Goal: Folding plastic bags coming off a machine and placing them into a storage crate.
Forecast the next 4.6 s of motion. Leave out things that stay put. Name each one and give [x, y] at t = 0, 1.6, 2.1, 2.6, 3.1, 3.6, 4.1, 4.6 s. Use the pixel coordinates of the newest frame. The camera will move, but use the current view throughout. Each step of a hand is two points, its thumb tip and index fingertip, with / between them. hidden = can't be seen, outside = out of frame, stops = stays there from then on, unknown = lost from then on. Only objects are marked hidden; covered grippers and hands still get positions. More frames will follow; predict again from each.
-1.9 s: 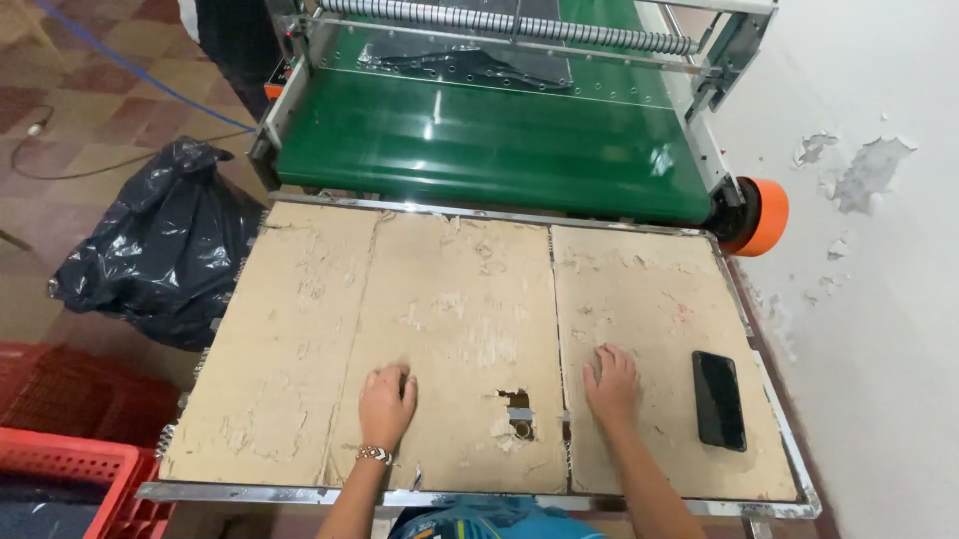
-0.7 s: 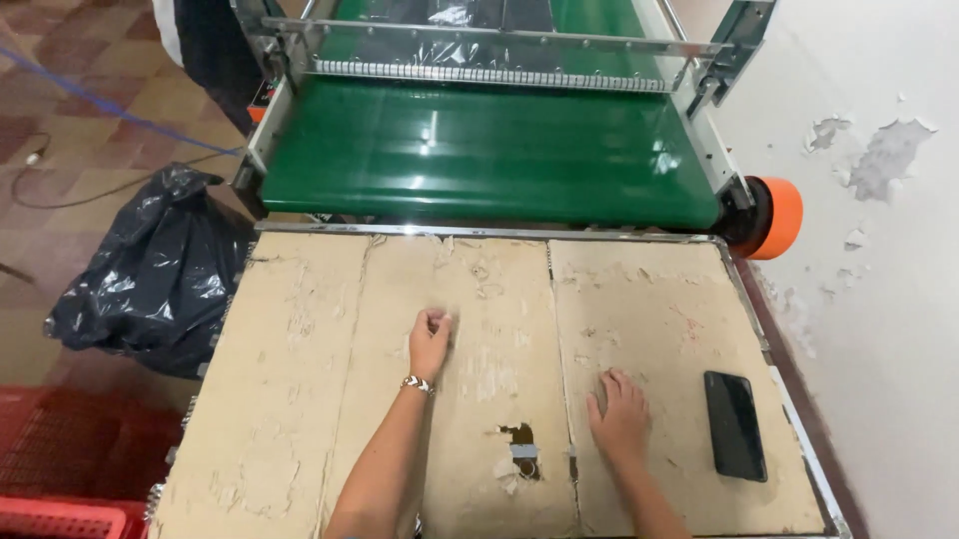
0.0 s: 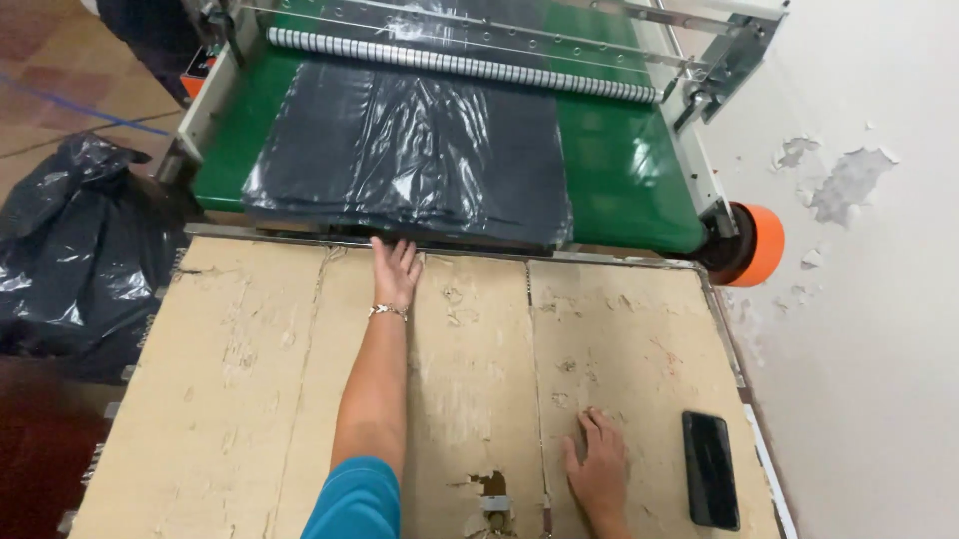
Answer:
black plastic bag stack: [420, 135] [391, 369] [423, 318] [428, 326] [436, 381] [435, 376] [434, 362] [428, 354]
left hand: [374, 239]/[394, 239] [206, 217]/[182, 267] [221, 454]/[189, 472] [205, 465]/[204, 482] outside [355, 487]/[341, 440] [343, 351]/[325, 315] [385, 319]/[374, 283]
right hand: [567, 441]/[581, 417] [664, 465]/[656, 461] [587, 439]/[606, 424] [606, 450]/[626, 434] [630, 529]/[634, 496] [459, 502]/[472, 451] [474, 367]/[494, 332] [543, 269]/[574, 254]

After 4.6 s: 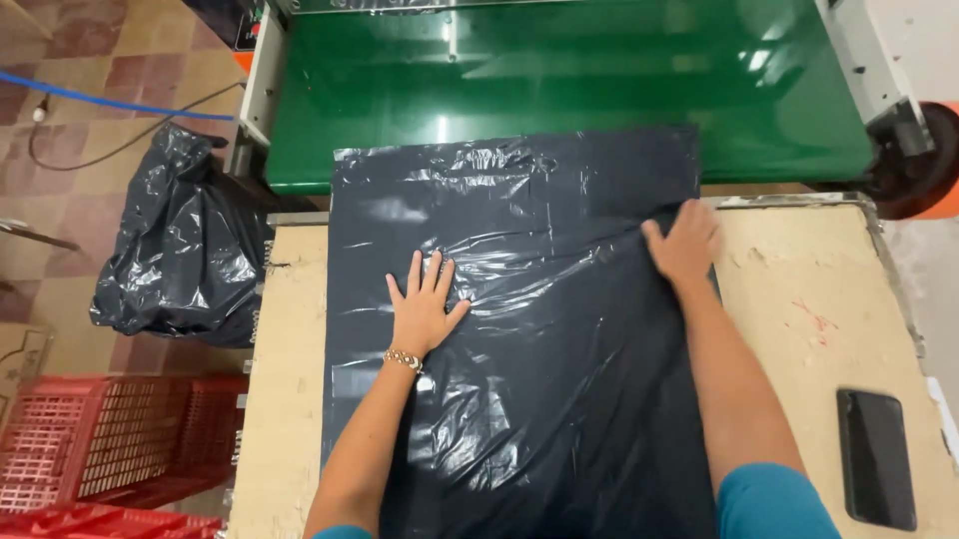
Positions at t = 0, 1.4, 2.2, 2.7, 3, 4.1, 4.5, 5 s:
black plastic bag stack: [517, 329] [526, 405] [545, 396] [537, 385] [530, 362] [536, 435] [541, 451] [532, 447]
left hand: [469, 304]/[453, 264] [303, 332]/[304, 305] [412, 276]/[407, 264] [359, 278]/[357, 268] [319, 255]/[319, 256] [350, 523]/[341, 492] [503, 497]/[487, 448] [417, 451]/[380, 421]
right hand: [644, 225]/[682, 202] [734, 309]/[706, 300] [654, 263]/[654, 253] [675, 256]/[667, 241] [710, 230]/[715, 216] [714, 495]/[718, 475] [491, 519]/[500, 458] [599, 439]/[636, 396]

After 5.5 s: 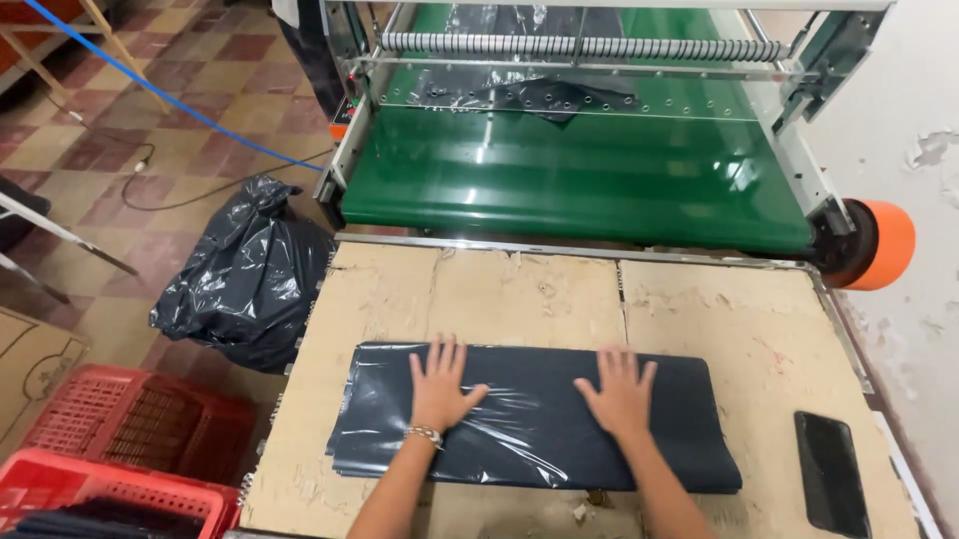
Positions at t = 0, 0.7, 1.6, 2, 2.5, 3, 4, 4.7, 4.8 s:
black plastic bag stack: [532, 416] [535, 415] [607, 436] [604, 443] [611, 439] [613, 451] outside outside outside
left hand: [487, 387]/[464, 342] [429, 479]/[427, 468] [508, 422]/[501, 434] [525, 426]/[513, 425] [577, 448]/[566, 402] [621, 387]/[622, 370] outside outside outside
right hand: [577, 379]/[601, 346] [466, 495]/[472, 440] [604, 520]/[589, 510] outside outside/[571, 478] [609, 513]/[638, 474] [280, 528]/[282, 489] outside outside

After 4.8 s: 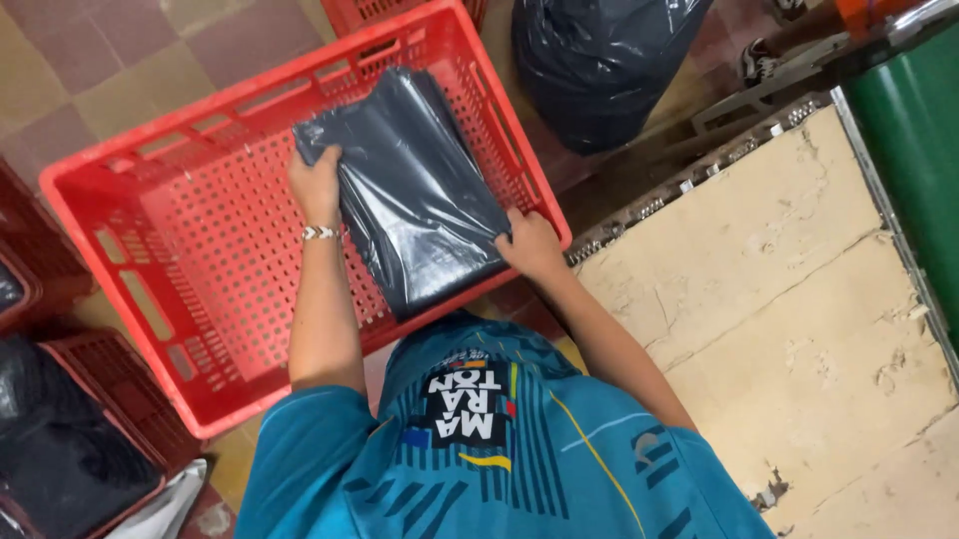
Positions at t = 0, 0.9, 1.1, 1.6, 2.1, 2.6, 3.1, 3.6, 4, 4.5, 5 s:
black plastic bag stack: [408, 192] [413, 193] [426, 181] [455, 189] [480, 180] stops
left hand: [337, 145]/[318, 137] [452, 110]/[396, 86] [457, 108]/[401, 83] [459, 115]/[401, 96] [627, 234]/[608, 192] [771, 390]/[769, 373] [768, 386]/[769, 373] [786, 386]/[777, 375] [876, 370]/[866, 360] [952, 302]/[928, 301] outside/[943, 295]
right hand: [498, 239]/[509, 221] [427, 280]/[433, 194] [436, 279]/[440, 194] [486, 279]/[480, 238] [701, 392]/[715, 374] [816, 509]/[845, 517] [842, 527]/[854, 525] [833, 526]/[853, 525] [826, 517]/[839, 516] [803, 500]/[822, 506] [803, 501]/[823, 508]

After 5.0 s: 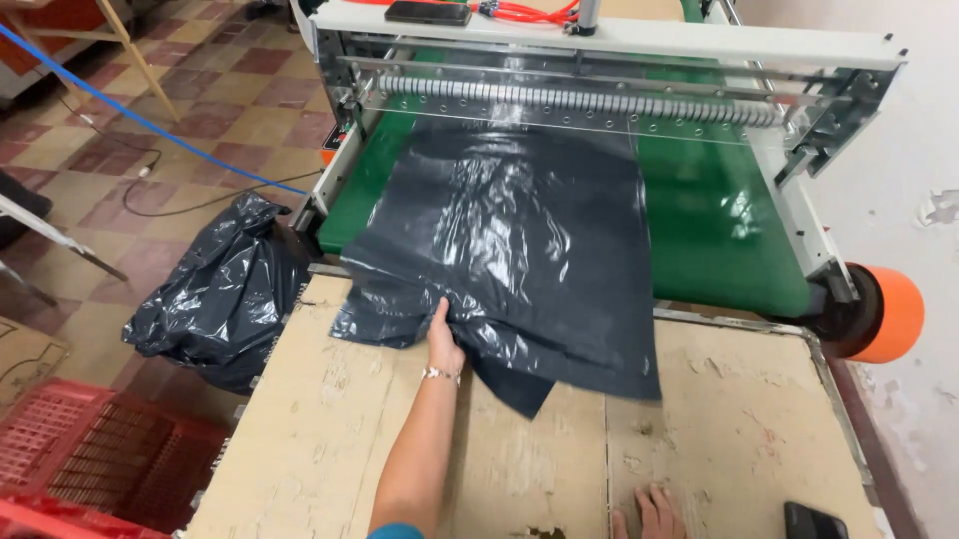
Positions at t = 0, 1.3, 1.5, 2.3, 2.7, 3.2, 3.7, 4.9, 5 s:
black plastic bag stack: [509, 247] [478, 432] [493, 416] [515, 323] [509, 302] [505, 315] [502, 308] [498, 409] [490, 413]
right hand: [614, 505]/[638, 489] outside outside [663, 424]/[675, 417] [647, 416]/[670, 399] [639, 481]/[681, 469] [666, 468]/[676, 447] [696, 450]/[704, 438] [677, 422]/[699, 413]

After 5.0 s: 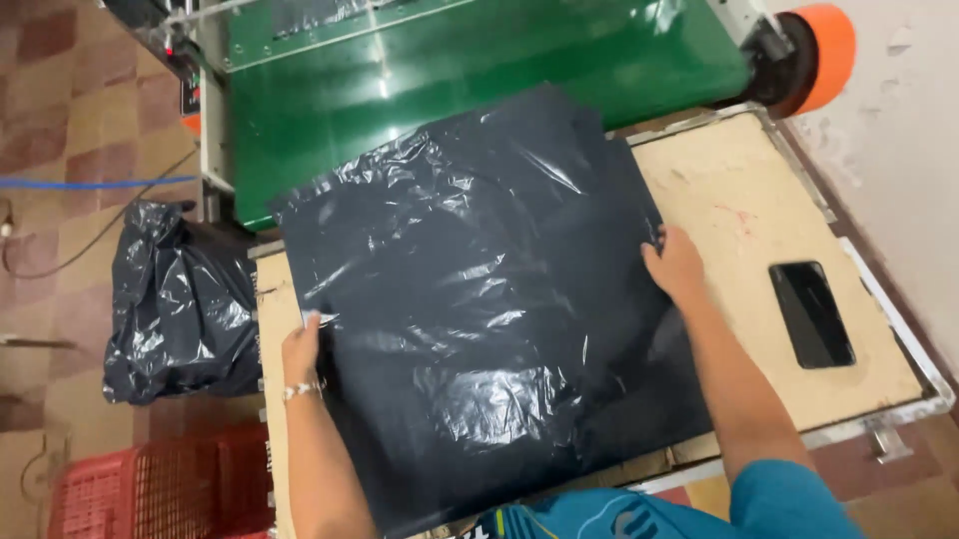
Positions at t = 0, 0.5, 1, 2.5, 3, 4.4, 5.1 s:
black plastic bag stack: [482, 307] [487, 292] [484, 290] [470, 287] [478, 295] [527, 348] [523, 342]
left hand: [324, 313]/[315, 324] [326, 282]/[291, 285] [328, 267]/[321, 252] [408, 272]/[395, 243] [407, 267]/[397, 241] [392, 305]/[378, 276] [340, 269]/[323, 270]
right hand: [647, 245]/[664, 229] [609, 179]/[638, 163] [593, 147]/[619, 134] [564, 156]/[585, 139] [579, 159]/[591, 154] [592, 257]/[591, 236] [603, 209]/[610, 190]

